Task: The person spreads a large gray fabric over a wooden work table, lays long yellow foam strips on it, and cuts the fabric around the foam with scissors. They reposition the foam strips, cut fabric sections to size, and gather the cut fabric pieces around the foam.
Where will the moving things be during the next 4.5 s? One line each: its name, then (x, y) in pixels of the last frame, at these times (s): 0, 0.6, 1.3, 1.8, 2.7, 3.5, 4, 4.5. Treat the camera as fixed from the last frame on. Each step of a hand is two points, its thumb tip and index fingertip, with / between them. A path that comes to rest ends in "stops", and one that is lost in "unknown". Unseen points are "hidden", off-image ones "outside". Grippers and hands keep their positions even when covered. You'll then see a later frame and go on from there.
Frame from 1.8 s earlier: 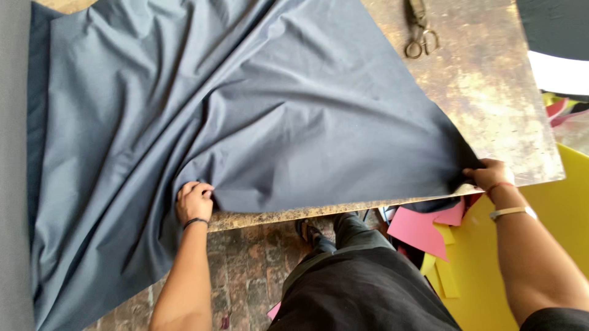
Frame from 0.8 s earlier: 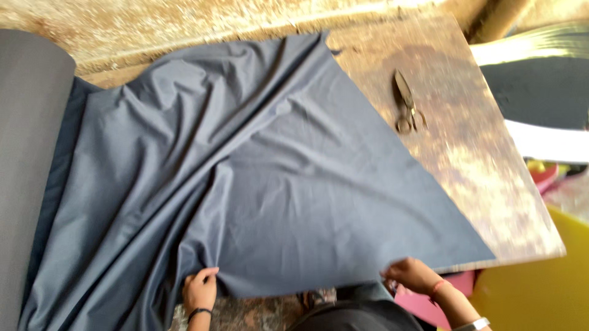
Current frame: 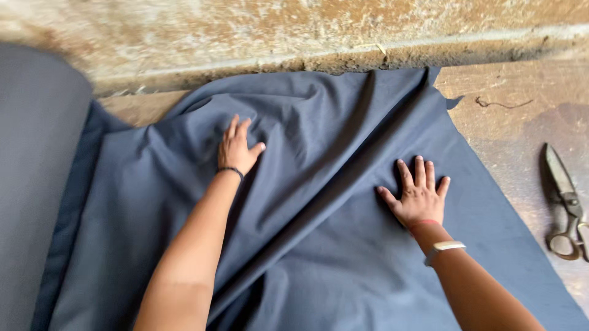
large gray fabric: (294, 225) (300, 206) (277, 223) (250, 227) (171, 270) (137, 239) (178, 249) (217, 275)
left hand: (263, 147)/(248, 118) (226, 62)/(223, 62) (182, 168)/(172, 170) (230, 172)/(230, 176) (79, 321)/(70, 316) (27, 328)/(35, 325) outside outside
right hand: (379, 188)/(400, 159) (392, 204)/(414, 174) (390, 193)/(409, 164) (383, 177)/(402, 151) (100, 187)/(100, 133) (189, 124)/(184, 123) (302, 57)/(306, 49) (130, 27)/(130, 20)

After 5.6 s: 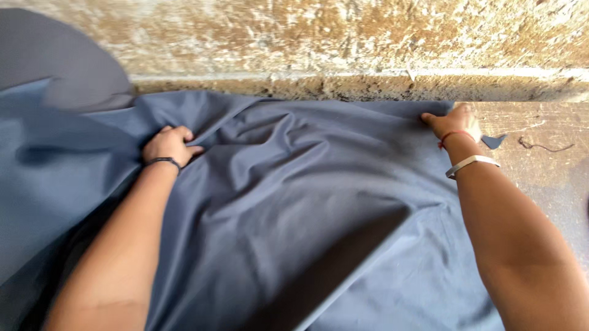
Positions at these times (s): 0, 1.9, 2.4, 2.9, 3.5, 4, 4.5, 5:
large gray fabric: (285, 225) (333, 197) (365, 206) (362, 240) (329, 288) outside outside outside
left hand: (206, 151)/(190, 133) (267, 80)/(261, 84) (308, 94)/(298, 88) (298, 188)/(287, 160) outside outside outside outside
right hand: (419, 115)/(463, 105) (517, 90)/(520, 96) (553, 154)/(545, 160) outside outside outside outside outside

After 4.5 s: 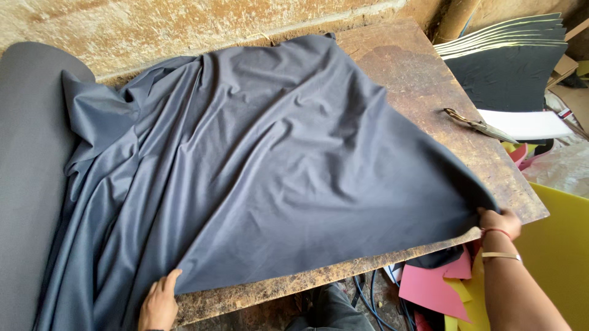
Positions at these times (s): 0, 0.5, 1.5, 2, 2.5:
large gray fabric: (258, 175) (261, 179) (284, 163) (290, 164) (270, 167)
large metal scissors: (479, 126) (479, 126) (479, 126) (479, 126) (457, 126)
left hand: (167, 294)/(179, 268) (174, 319)/(188, 301) (326, 211)/(324, 193) (394, 213)/(394, 198) (345, 220)/(337, 208)
right hand: (475, 204)/(490, 207) (525, 197)/(545, 189) (510, 229)/(512, 225) (456, 133)/(460, 129) (444, 115)/(442, 119)

